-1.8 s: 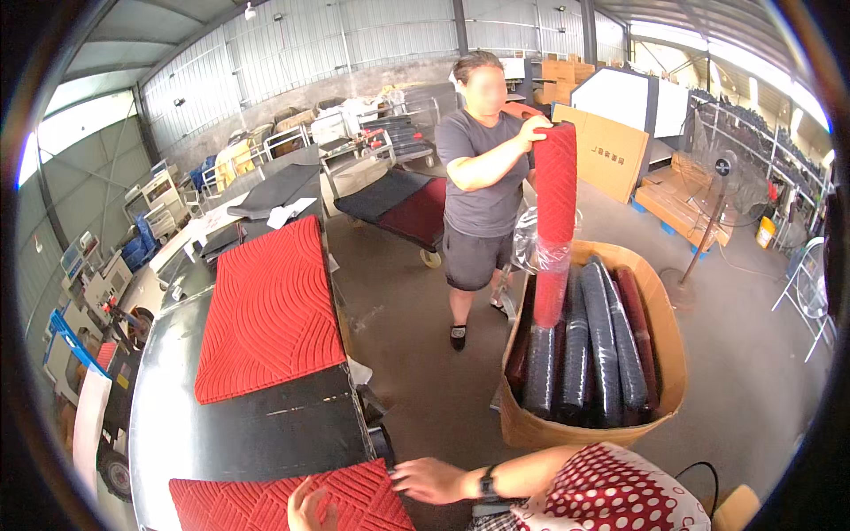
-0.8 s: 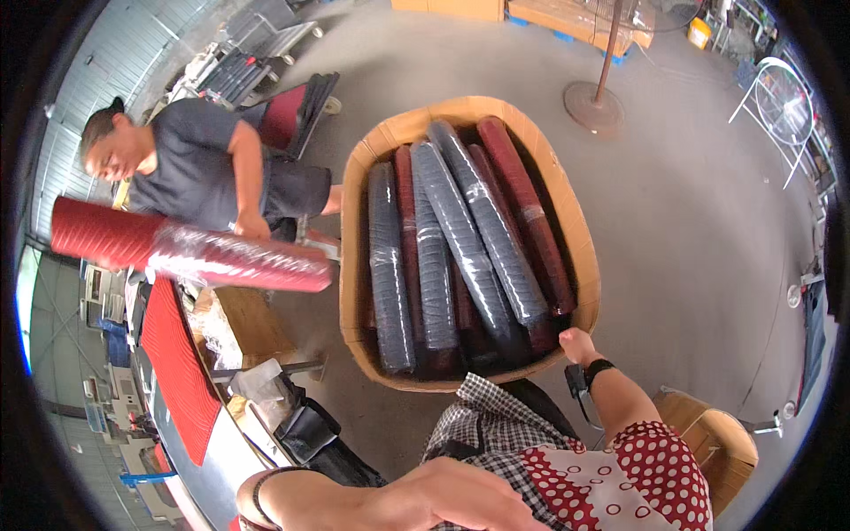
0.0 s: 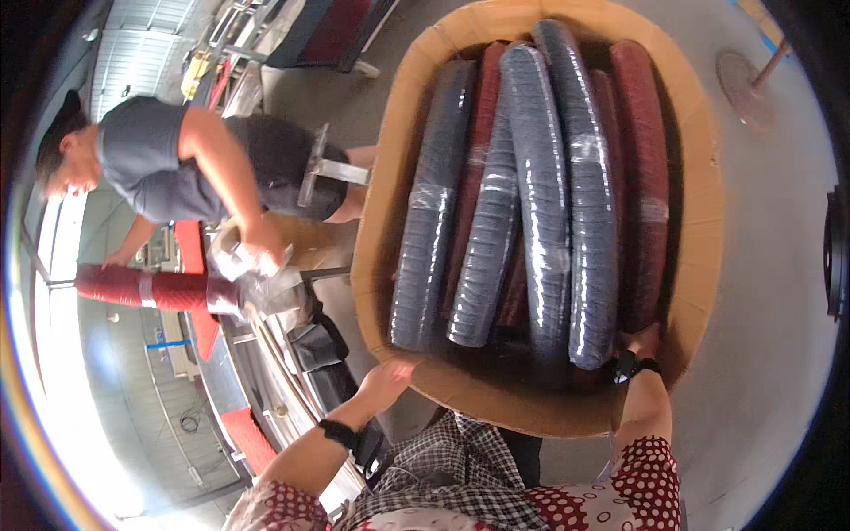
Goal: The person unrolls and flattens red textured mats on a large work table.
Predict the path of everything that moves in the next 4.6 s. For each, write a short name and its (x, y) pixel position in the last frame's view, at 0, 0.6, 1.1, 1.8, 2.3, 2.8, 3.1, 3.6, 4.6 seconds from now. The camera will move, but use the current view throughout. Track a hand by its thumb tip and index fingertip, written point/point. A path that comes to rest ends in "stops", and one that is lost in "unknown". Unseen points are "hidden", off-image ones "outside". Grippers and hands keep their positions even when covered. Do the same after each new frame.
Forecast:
red textured mat: (648, 199) outside outside hidden outside (267, 524) (285, 523) outside outside
clear plastic sleeve: (648, 206) outside outside hidden outside (267, 524) (285, 523) outside outside
left hand: (409, 375)/(408, 366) (416, 480)/(413, 449) outside unknown
right hand: (619, 328)/(649, 317) (562, 494)/(523, 468) outside outside (378, 518)/(327, 464) (363, 524)/(320, 484) (379, 503)/(347, 492) (390, 517)/(371, 518) outside

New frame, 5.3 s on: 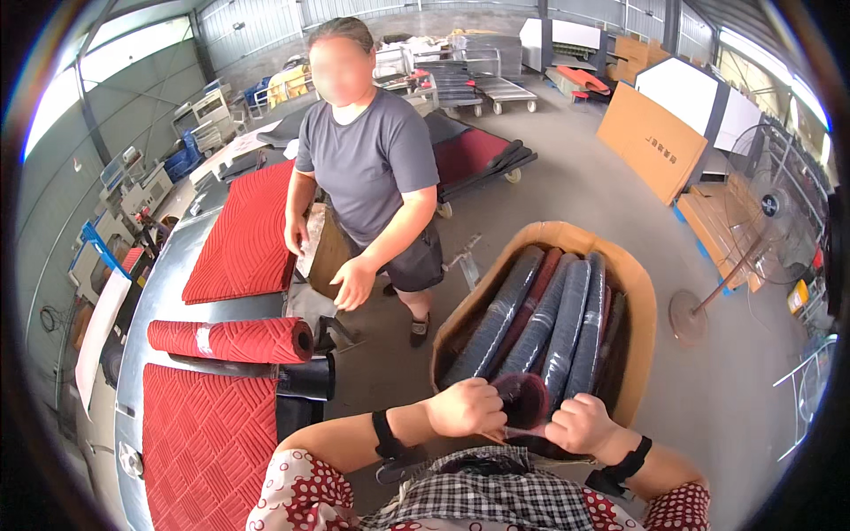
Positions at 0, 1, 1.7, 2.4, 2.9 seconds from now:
red textured mat: (522, 402) (535, 419) (560, 421) (598, 407) (564, 418)
clear plastic sleeve: (523, 418) (491, 403) (524, 420) (547, 425) (522, 414)
left hand: (495, 431)/(490, 419) (463, 387)/(467, 383) (559, 395)/(553, 387) (586, 384)/(573, 398) (539, 374)/(523, 380)
right hand: (547, 435)/(559, 434) (532, 454)/(545, 442) (577, 455)/(578, 442) (593, 420)/(619, 407) (587, 451)/(614, 426)

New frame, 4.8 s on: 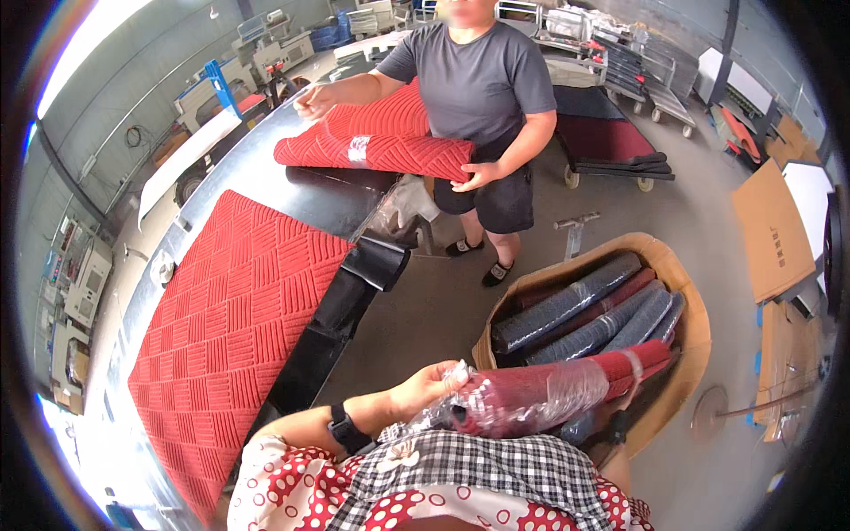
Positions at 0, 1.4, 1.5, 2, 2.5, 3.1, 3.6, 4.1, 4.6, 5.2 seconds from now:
red textured mat: (591, 381) (616, 393) (614, 389) (562, 351) (468, 357) (367, 431) (383, 432) (310, 389) (217, 376) (214, 374)
clear plastic sleeve: (518, 401) (439, 410) (380, 392) (379, 441) (317, 513) hidden hidden hidden hidden hidden
clear plastic wrap strip: (634, 369) (671, 383) (677, 381) hidden hidden hidden (410, 411) (311, 388) (217, 376) (214, 372)
left hand: (463, 376)/(469, 382) (374, 412)/(381, 380) (311, 381)/(322, 360) (392, 467)/(384, 459) (301, 513)/(303, 512) (257, 526)/(257, 526) (270, 510)/(271, 501) (270, 478)/(263, 416) (220, 472)/(223, 431) (221, 413)/(201, 388)
right hand: (652, 375)/(630, 353) (665, 400)/(646, 390) (670, 391)/(650, 382) (589, 251)/(571, 264) (430, 250)/(425, 261) (291, 310)/(307, 303) (392, 423)/(418, 395) (317, 397)/(344, 370) (231, 400)/(233, 360) (275, 403)/(271, 392)

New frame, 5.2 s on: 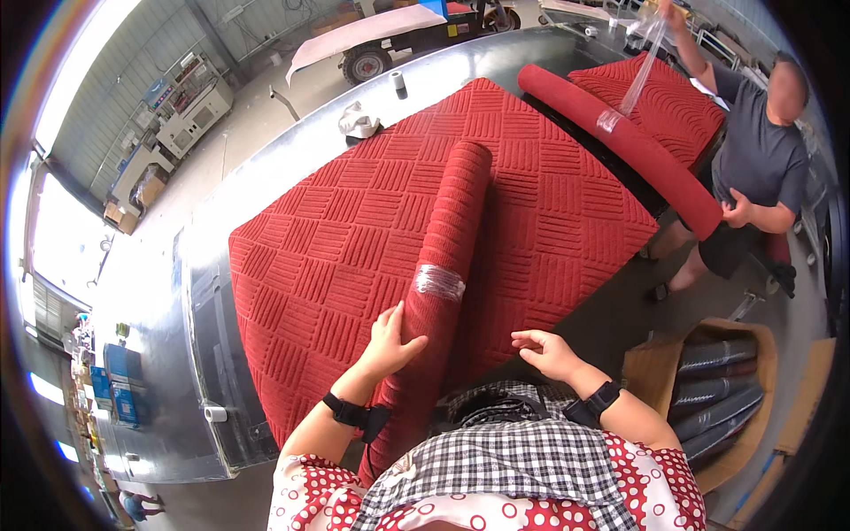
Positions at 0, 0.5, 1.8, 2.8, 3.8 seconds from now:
red textured mat: (437, 285) (442, 264) (389, 227) (409, 215) (424, 255)
clear plastic wrap strip: (438, 283) (437, 283) (447, 279) (587, 244) (557, 229)
left hand: (424, 339)/(399, 295) (451, 323)/(429, 266) (361, 316)/(356, 290) (400, 295)/(366, 236) (443, 328)/(412, 281)
right hand: (519, 350)/(511, 333) (462, 291)/(455, 281) (468, 302)/(479, 322) (717, 261)/(708, 287) (662, 268)/(662, 264)

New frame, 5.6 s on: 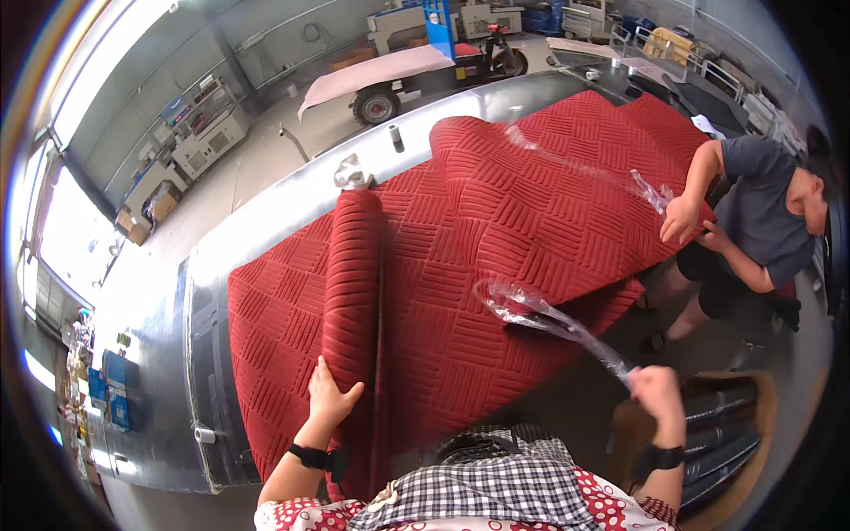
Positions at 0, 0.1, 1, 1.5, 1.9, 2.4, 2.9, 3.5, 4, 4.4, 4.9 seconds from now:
red textured mat: (349, 325) (350, 321) (338, 367) (338, 367) (338, 367) (338, 367) (369, 351) (332, 367) (184, 392) (230, 406) (216, 401)
clear plastic wrap strip: (551, 319) (536, 326) (341, 440) hidden hidden hidden hidden hidden hidden hidden hidden
red textured mat: (558, 199) (558, 199) (558, 199) (558, 199) (558, 199) (558, 199) (560, 206) (546, 197) (437, 280) (452, 287) (452, 287)
left hand: (382, 389)/(341, 342) (411, 400)/(379, 339) (313, 406)/(322, 416) (279, 501)/(284, 510) (298, 512)/(302, 507) (294, 492)/(302, 491) (383, 412)/(334, 383) (331, 438)/(336, 411) (220, 439)/(223, 421) (214, 411)/(219, 406) (218, 411)/(237, 404)
right hand: (597, 393)/(604, 404) (557, 417)/(571, 419) (382, 477)/(356, 464) (301, 487)/(289, 482) (364, 433)/(367, 430) (468, 407)/(481, 389) (511, 308)/(513, 311) (530, 287)/(524, 279) (307, 442)/(304, 458) (284, 406)/(294, 378) (258, 439)/(262, 404)

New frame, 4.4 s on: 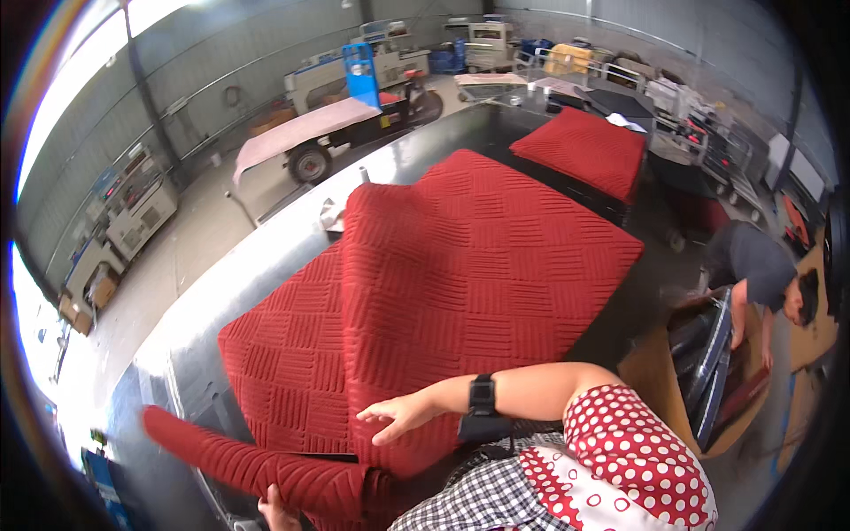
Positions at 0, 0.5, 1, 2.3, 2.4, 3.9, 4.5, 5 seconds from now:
red textured mat: (286, 475) (264, 476) (420, 271) (462, 271) (451, 278) (389, 336) (376, 342) (371, 331)
left hand: (265, 490)/(265, 483) (262, 490)/(277, 477) (385, 338)/(347, 295) (288, 375)/(267, 359) (282, 360)/(260, 340) (273, 435)/(255, 441) (259, 429)/(255, 440) (228, 361)/(214, 370)
right hand: (375, 442)/(359, 416) (335, 503)/(319, 463) (509, 336)/(483, 274) (589, 245)/(586, 254) (594, 246)/(592, 252) (566, 251)/(575, 236) (557, 253)/(570, 229) (569, 249)/(580, 228)

